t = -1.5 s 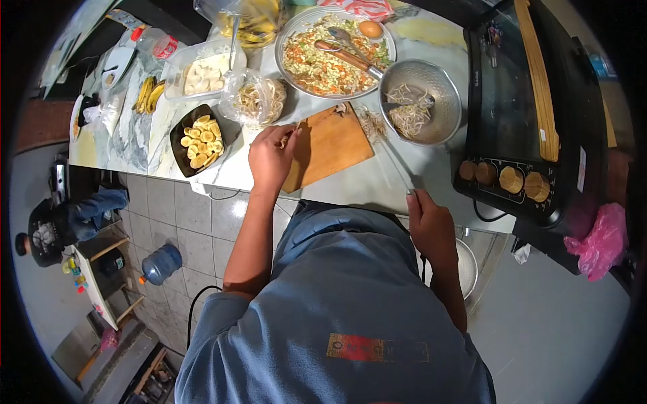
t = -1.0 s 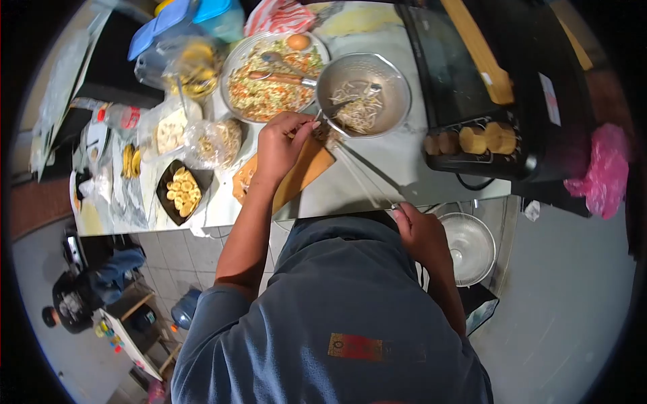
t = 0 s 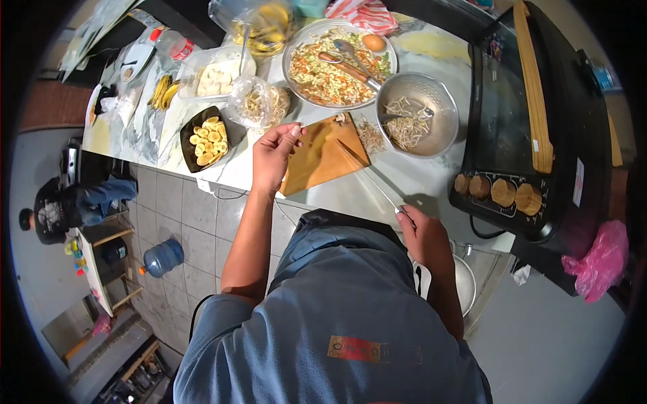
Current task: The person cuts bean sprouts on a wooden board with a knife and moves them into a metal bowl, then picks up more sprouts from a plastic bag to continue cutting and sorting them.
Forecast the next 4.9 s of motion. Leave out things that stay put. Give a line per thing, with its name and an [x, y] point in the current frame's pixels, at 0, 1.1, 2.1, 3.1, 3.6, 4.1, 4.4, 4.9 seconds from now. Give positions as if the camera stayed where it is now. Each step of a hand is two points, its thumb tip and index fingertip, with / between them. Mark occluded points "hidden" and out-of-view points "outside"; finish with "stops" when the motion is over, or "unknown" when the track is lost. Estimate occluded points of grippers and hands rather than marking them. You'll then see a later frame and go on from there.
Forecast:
long kitchen knife: [377, 185] [377, 183] [345, 177] [340, 173] [386, 171] [405, 196] [401, 192] [361, 178]
small pinch of bean sprouts: hidden hidden [297, 147] [296, 142] [319, 138] [403, 116] hidden hidden
left hand: [296, 129]/[301, 127] [304, 145]/[301, 142] [296, 149]/[292, 143] [296, 147]/[293, 143] [318, 139]/[313, 135] [395, 119]/[395, 114] [371, 115]/[370, 108] [268, 152]/[266, 147]
right hand: [401, 215]/[402, 212] [401, 213]/[401, 209] [369, 202]/[375, 203] [363, 197]/[371, 200] [406, 205]/[406, 208] [418, 229]/[417, 234] [417, 224]/[417, 226] [389, 203]/[390, 201]

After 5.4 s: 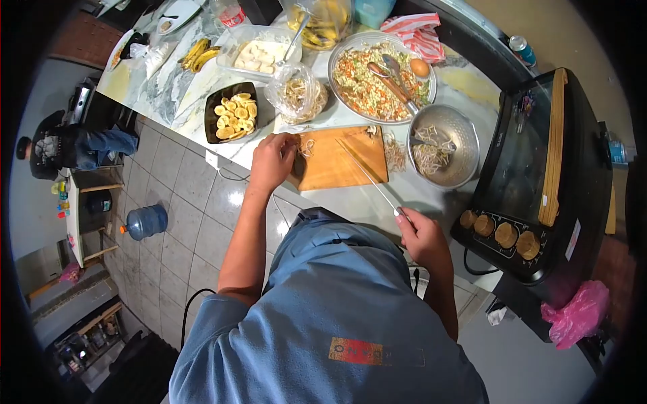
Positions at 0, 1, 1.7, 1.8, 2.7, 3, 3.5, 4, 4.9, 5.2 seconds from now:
long kitchen knife: [376, 185] [384, 187] [388, 188] [387, 189] [388, 189] [378, 194] [375, 192] [383, 192] [413, 217] [413, 219]
small pinch of bean sprouts: [306, 147] [305, 147] [308, 139] [309, 138] [342, 151] [346, 152] [346, 149] [374, 145] [429, 139] hidden
left hand: [293, 148]/[292, 140] [305, 143]/[297, 142] [305, 143]/[300, 139] [308, 138]/[301, 133] [339, 153]/[335, 150] [341, 154]/[337, 151] [344, 153]/[338, 150] [344, 154]/[337, 152] [426, 137]/[425, 132] [405, 132]/[400, 126]
right hand: [399, 218]/[398, 214] [404, 222]/[404, 218] [406, 223]/[405, 219] [407, 222]/[406, 218] [405, 222]/[405, 219] [395, 226]/[394, 227] [394, 223]/[393, 232] [397, 224]/[399, 230] [421, 254]/[418, 260] [420, 252]/[417, 256]

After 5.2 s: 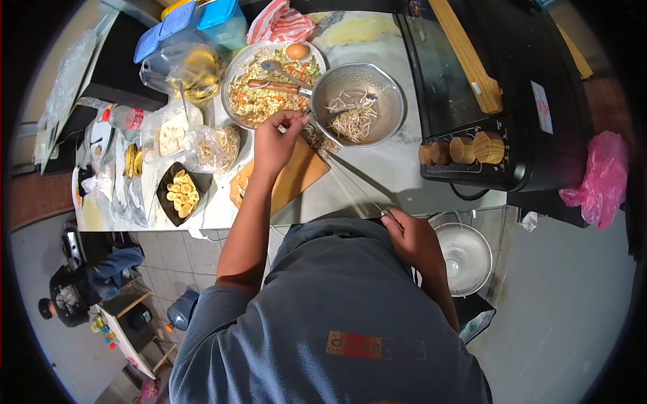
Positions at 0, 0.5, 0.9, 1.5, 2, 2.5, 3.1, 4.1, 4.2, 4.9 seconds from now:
long kitchen knife: [362, 191] [365, 187] [366, 191] [349, 188] [333, 192] [338, 191] [339, 191] [318, 187] stops
small pinch of bean sprouts: hidden hidden hidden hidden [247, 188] [248, 183] [251, 179] [274, 171] stops
left hand: [306, 120]/[301, 117] [298, 137]/[295, 131] [298, 136]/[296, 136] [260, 169]/[258, 162] [247, 192]/[241, 190] [245, 188]/[241, 187] [248, 184]/[245, 180] [271, 177]/[265, 172] [273, 174]/[269, 172] [275, 173]/[270, 171]
right hand: [386, 218]/[390, 221] [391, 211]/[393, 215] [392, 216]/[394, 220] [376, 214]/[379, 206] [363, 214]/[366, 204] [368, 214]/[372, 205] [369, 212]/[371, 203] [347, 208]/[348, 198] stops

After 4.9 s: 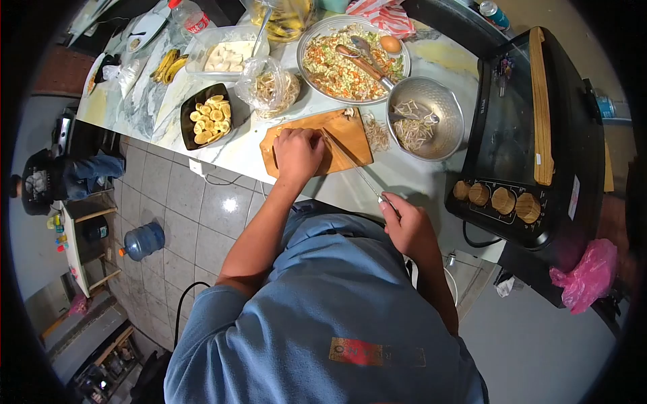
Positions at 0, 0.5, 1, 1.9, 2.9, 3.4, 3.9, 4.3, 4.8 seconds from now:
long kitchen knife: [362, 175] [362, 174] [394, 174] [406, 204] [362, 171] [365, 171] [372, 170] [374, 170] [382, 172]
small pinch of bean sprouts: [323, 137] hidden hidden [419, 118] hidden hidden hidden hidden hidden
small pinch of bean sprouts: hidden hidden hidden hidden [284, 145] [281, 141] [282, 140] [292, 136] [312, 136]
left hand: [320, 141]/[315, 138] [320, 141]/[316, 139] [326, 140]/[320, 136] [414, 120]/[412, 116] [272, 151]/[273, 143] [275, 143]/[272, 141] [276, 137]/[273, 133] [282, 131]/[280, 129] [301, 133]/[300, 128]
right hand: [383, 206]/[384, 198] [381, 203]/[382, 195] [407, 208]/[408, 201] [415, 240]/[415, 232] [389, 201]/[389, 190] [392, 201]/[391, 190] [398, 200]/[396, 191] [399, 202]/[397, 193] [402, 205]/[401, 195]

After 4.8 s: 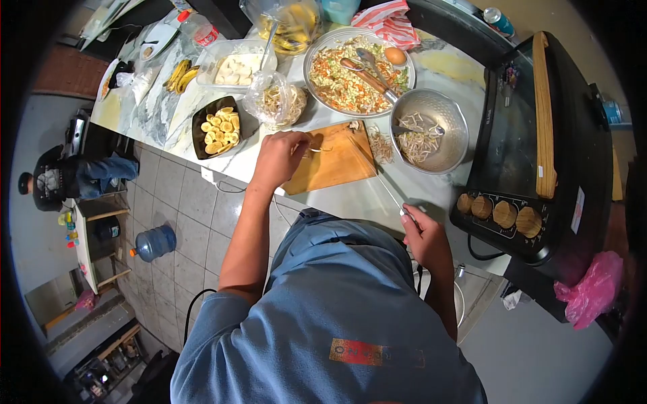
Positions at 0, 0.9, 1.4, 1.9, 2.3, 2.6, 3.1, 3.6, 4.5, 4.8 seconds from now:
long kitchen knife: [385, 185] [377, 181] [370, 174] [368, 174] [374, 178] [400, 188] [399, 207] [403, 204] [373, 183] [379, 184]
small pinch of bean sprouts: [316, 149] [335, 137] [335, 138] [335, 138] [335, 138] [333, 140] [378, 122] hidden hidden hidden
left hand: [306, 146]/[306, 141] [332, 146]/[324, 143] [334, 145]/[325, 144] [331, 144]/[325, 144] [333, 145]/[326, 144] [333, 145]/[329, 140] [377, 128]/[369, 125] [389, 117]/[384, 116] [284, 147]/[280, 143] [286, 144]/[281, 141]
right hand: [404, 218]/[404, 208] [396, 208]/[394, 199] [388, 203]/[391, 193] [383, 202]/[386, 192] [389, 208]/[393, 199] [410, 222]/[414, 216] [414, 244]/[416, 234] [414, 245]/[416, 233] [391, 215]/[397, 217] [396, 217]/[402, 219]

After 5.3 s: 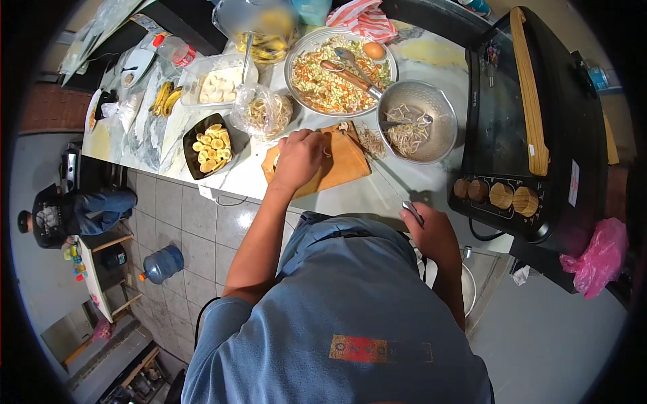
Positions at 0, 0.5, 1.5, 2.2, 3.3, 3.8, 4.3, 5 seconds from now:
long kitchen knife: [387, 180] [365, 179] [366, 175] [364, 176] [409, 202] [410, 210] [377, 193] [366, 189]
left hand: [322, 150]/[321, 143] [329, 163]/[313, 152] [325, 162]/[315, 152] [320, 151]/[315, 151] [355, 134]/[348, 132] [377, 121]/[374, 111] [269, 145]/[267, 143] [277, 157]/[274, 154]
right hand: [403, 213]/[408, 217] [392, 201]/[395, 208] [392, 196]/[398, 203] [390, 196]/[397, 208] [426, 235]/[425, 236] [426, 243]/[424, 247] [402, 219]/[404, 224] [394, 214]/[396, 216]

